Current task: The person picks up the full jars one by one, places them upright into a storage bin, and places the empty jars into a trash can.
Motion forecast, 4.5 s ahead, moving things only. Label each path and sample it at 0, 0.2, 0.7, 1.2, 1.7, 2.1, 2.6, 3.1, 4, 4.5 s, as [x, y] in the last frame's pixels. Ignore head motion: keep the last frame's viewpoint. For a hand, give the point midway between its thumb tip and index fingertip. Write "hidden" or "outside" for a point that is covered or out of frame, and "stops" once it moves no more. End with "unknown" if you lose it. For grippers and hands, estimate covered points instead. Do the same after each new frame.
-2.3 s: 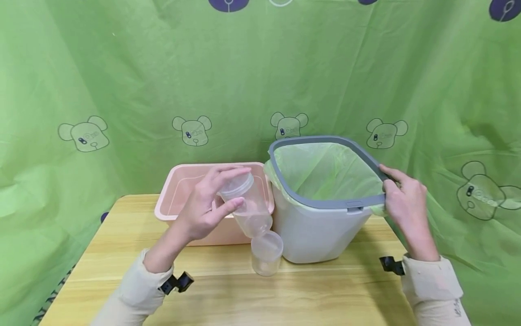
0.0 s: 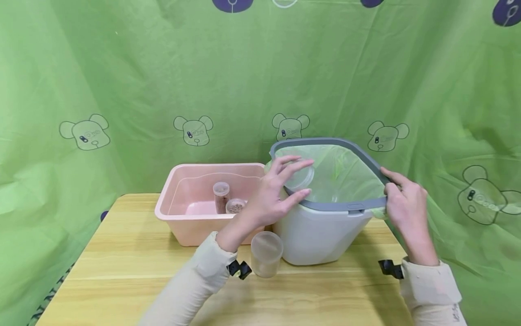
left hand: [323, 177] [324, 178] [325, 177] [324, 177] [314, 186] [301, 205] [289, 242] [282, 250] stops

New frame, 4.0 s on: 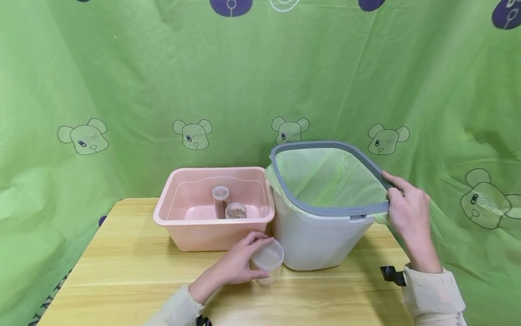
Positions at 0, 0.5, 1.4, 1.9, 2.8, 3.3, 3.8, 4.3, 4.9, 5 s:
wide clear empty jar: [267, 261] [267, 261] [270, 255] [264, 235] [263, 189] [283, 174] [314, 177] [318, 183] [318, 190] [318, 191]
left hand: [284, 255] [284, 255] [285, 249] [278, 227] [269, 177] [288, 163] [321, 168] [333, 177] [332, 184] [332, 184]

